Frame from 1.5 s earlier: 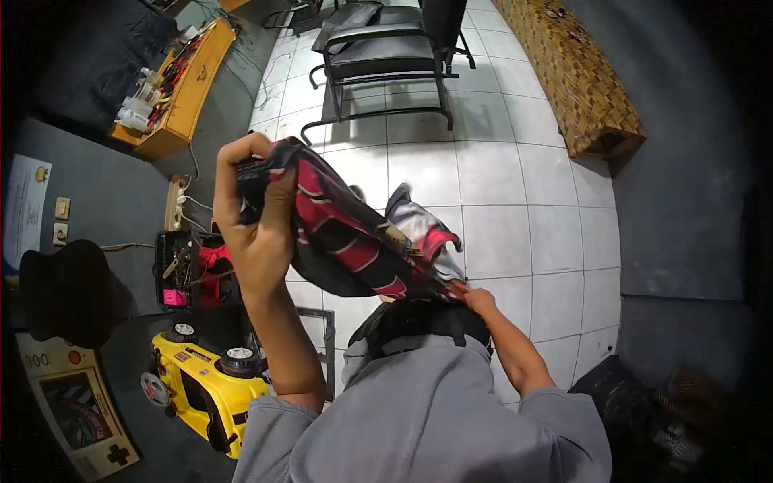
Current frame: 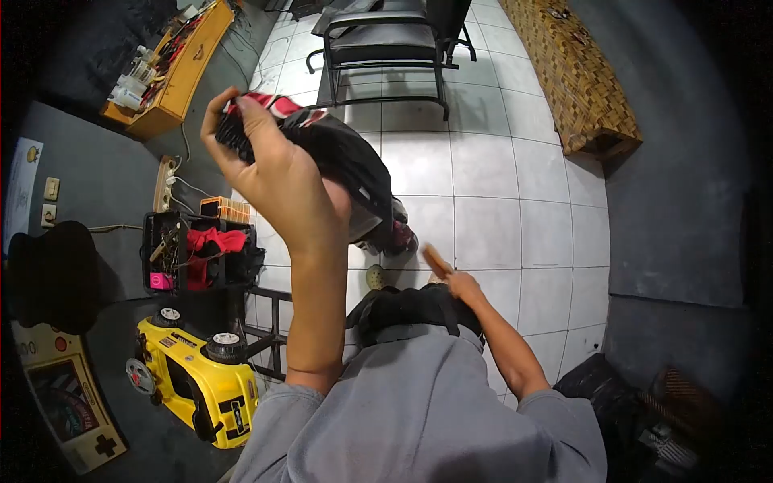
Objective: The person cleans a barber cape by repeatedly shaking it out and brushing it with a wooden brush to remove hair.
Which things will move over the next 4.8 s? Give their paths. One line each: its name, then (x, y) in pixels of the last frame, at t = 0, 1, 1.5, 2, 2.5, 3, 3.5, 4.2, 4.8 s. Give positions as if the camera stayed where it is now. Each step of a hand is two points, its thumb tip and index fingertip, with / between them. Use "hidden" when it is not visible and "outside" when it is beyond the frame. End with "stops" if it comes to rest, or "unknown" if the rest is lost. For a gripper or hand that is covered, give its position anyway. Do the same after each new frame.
black and red patterned barber cape: (344, 169) (393, 186) (359, 151) (409, 187) (380, 200) (340, 194) (367, 242) (371, 212) (352, 182)
wooden brush: (437, 262) (474, 193) (438, 275) (457, 135) (463, 254) (409, 233) (451, 172) (488, 171) (380, 149)
left hand: (243, 93)/(238, 87) (348, 128)/(371, 70) (288, 150)/(290, 29) (408, 143)/(429, 101) (368, 185)/(368, 138) (312, 161)/(363, 106) (334, 245)/(387, 227) (316, 158)/(328, 132) (341, 135)/(322, 122)
right hand: (447, 275)/(451, 275) (484, 231)/(478, 245) (444, 280)/(447, 282) (445, 214)/(439, 213) (469, 274)/(470, 273) (431, 244)/(432, 261) (433, 239)/(445, 229) (414, 269)/(433, 259) (405, 227)/(394, 219)

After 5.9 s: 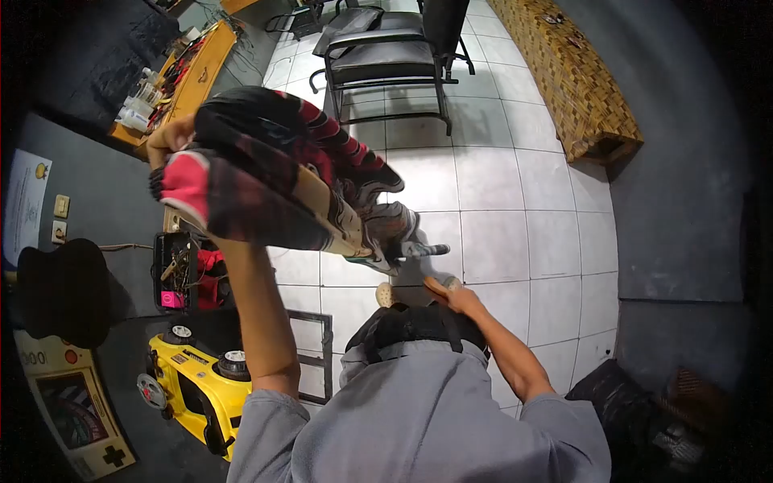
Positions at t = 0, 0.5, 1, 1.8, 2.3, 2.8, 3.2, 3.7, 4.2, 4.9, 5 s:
black and red patterned barber cape: (290, 181) (369, 203) (350, 244) (368, 283) (312, 307) (264, 292) (215, 276) (225, 217) (268, 181) (302, 183) (320, 173)
wooden brush: (437, 287) (391, 156) (461, 263) (448, 255) (423, 231) (372, 185) (403, 287) (341, 250) (429, 235) (453, 253) (448, 213)
left hand: (199, 135)/(197, 139) (346, 159)/(326, 148) (316, 189)/(296, 163) (341, 298)/(324, 276) (278, 294)/(240, 294) (232, 277)/(237, 275) (162, 237)/(175, 241) (216, 176)/(193, 179) (246, 139)/(224, 99) (214, 127)/(189, 117) (258, 110)/(232, 97)
right hand: (444, 295)/(448, 294) (401, 249)/(399, 236) (470, 284)/(475, 294) (466, 273)/(475, 279) (418, 291)/(426, 293) (408, 241)/(406, 273) (417, 295)/(434, 305) (344, 276)/(351, 286) (447, 257)/(450, 266) (466, 269)/(473, 278) (465, 238)/(465, 251)

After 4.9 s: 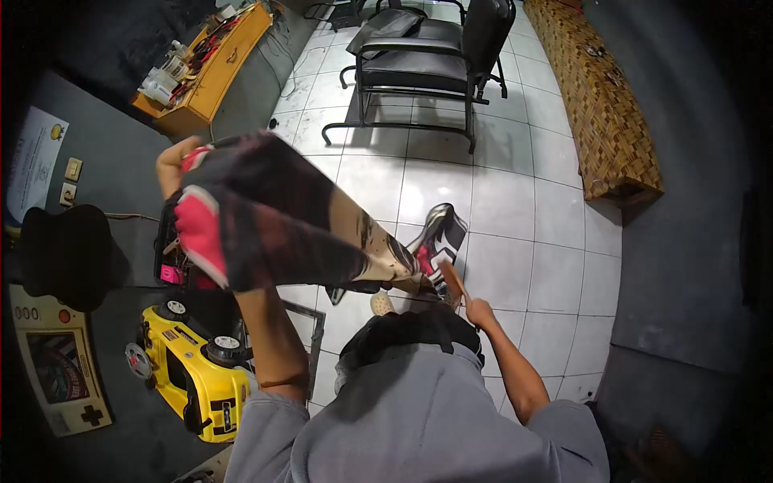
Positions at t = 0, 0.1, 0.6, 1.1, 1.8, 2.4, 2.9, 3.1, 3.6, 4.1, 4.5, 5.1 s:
black and red patterned barber cape: (302, 223) (320, 218) (305, 213) (342, 237) (300, 261) (270, 290) (269, 315) (259, 303) (313, 226) (298, 237) (334, 250) (356, 256)
wooden brush: (453, 280) (454, 243) (413, 275) (430, 189) (410, 205) (459, 300) (442, 296) (433, 294) (434, 277) (434, 259) (382, 171) (449, 121)
left hand: (215, 156)/(191, 138) (262, 143)/(236, 124) (274, 153)/(227, 164) (323, 180)/(298, 178) (255, 202)/(235, 193) (178, 244)/(169, 227) (217, 274)/(222, 257) (196, 273)/(186, 253) (306, 185)/(272, 167) (255, 168)/(234, 151) (313, 224)/(308, 194) (300, 230)/(324, 202)
right hand: (463, 299)/(469, 308) (466, 272)/(464, 284) (423, 292)/(431, 287) (440, 251)/(430, 267) (437, 249)/(433, 274) (472, 310)/(475, 312) (388, 287)/(389, 292) (438, 296)/(450, 301) (400, 278)/(393, 294) (449, 280)/(457, 290) (399, 249)/(400, 232) (447, 218)/(459, 228)

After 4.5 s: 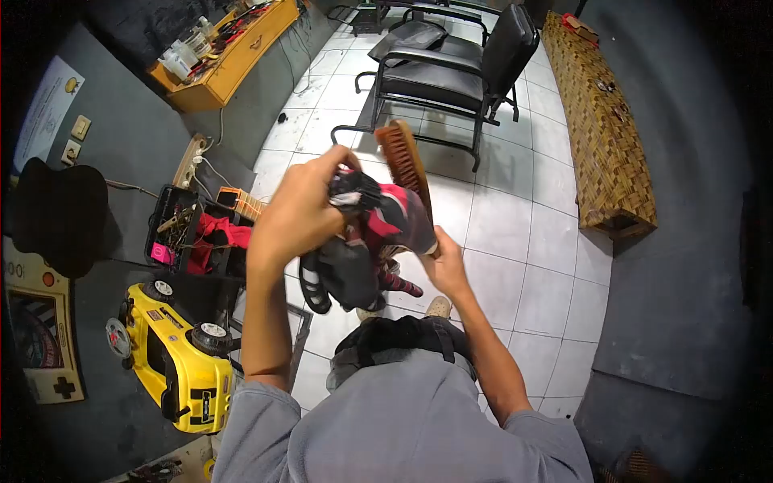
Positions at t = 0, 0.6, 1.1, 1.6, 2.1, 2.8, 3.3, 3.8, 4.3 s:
black and red patterned barber cape: (368, 235) (387, 245) (431, 267) (389, 256) (413, 280) (351, 250) (273, 250) (369, 236) (326, 234)
wooden brush: (407, 171) (488, 131) (475, 130) (432, 303) (413, 226) (434, 234) (436, 312) (413, 208) (450, 280)
left hand: (351, 207)/(351, 176) (331, 213)/(364, 187) (430, 280)/(420, 284) (402, 235)/(399, 230) (381, 305)/(399, 292) (313, 224)/(307, 194) (278, 212)/(271, 185) (352, 184)/(348, 183) (226, 153)/(234, 140)
right hand: (414, 248)/(417, 233) (476, 218)/(484, 230) (496, 182)/(499, 189) (442, 307)/(444, 308) (453, 272)/(450, 291) (453, 267)/(451, 286) (449, 318)/(456, 320) (427, 274)/(419, 280) (454, 299)/(457, 305)

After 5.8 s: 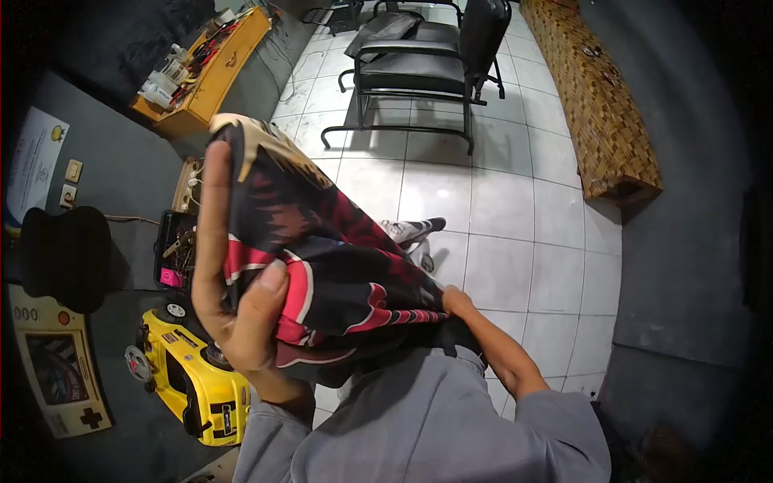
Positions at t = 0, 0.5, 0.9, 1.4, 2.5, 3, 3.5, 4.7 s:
black and red patterned barber cape: (326, 260) (372, 251) (309, 272) (338, 268) (305, 238) (316, 221) (294, 255) (287, 210)
wooden brush: hidden (404, 205) (459, 304) (359, 239) (416, 289) (379, 195) (436, 268) (343, 215)
left hand: (279, 274)/(218, 156) (350, 312)/(336, 189) (224, 325)/(167, 211) (280, 315)/(266, 202) (261, 223)/(198, 158) (311, 218)/(239, 148) (226, 213)/(181, 189) (238, 191)/(201, 192)
right hand: (445, 301)/(447, 302) (414, 273)/(413, 261) (464, 313)/(472, 317) (400, 273)/(404, 268) (435, 304)/(439, 305) (405, 268)/(398, 265) (446, 288)/(452, 292) (379, 287)/(378, 284)

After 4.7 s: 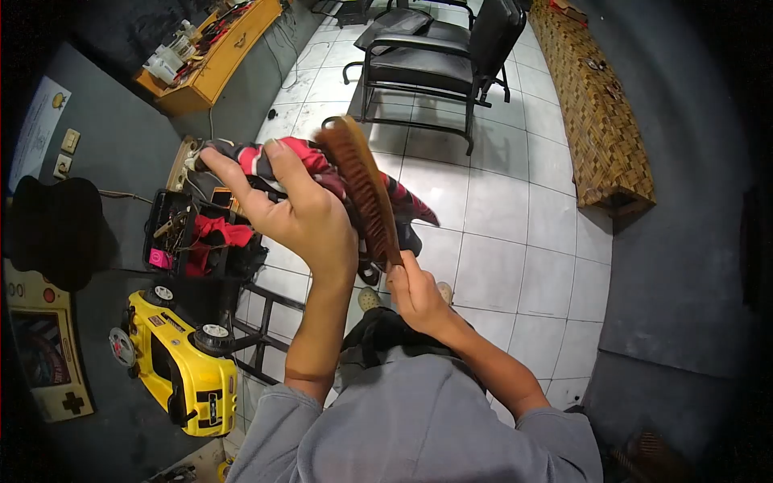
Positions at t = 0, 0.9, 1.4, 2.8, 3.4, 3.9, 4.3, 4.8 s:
black and red patterned barber cape: (320, 175) (345, 166) (362, 166) (370, 195) (379, 171) (425, 170) (393, 178) (365, 214)
wooden brush: (362, 193) (403, 257) (445, 168) (461, 211) (437, 276) (433, 174) (451, 261) (372, 240)
left hand: (274, 147)/(224, 150) (256, 116)/(213, 127) (271, 121)/(199, 156) (314, 145)/(271, 86) (348, 142)/(297, 55) (437, 190)/(430, 87) (343, 201)/(303, 73) (254, 190)/(237, 186)
right hand: (396, 268)/(392, 266) (411, 272)/(417, 274) (416, 243)/(416, 237) (467, 257)/(467, 260) (444, 295)/(450, 295) (426, 239)/(427, 231) (444, 287)/(448, 289) (403, 276)/(405, 265)

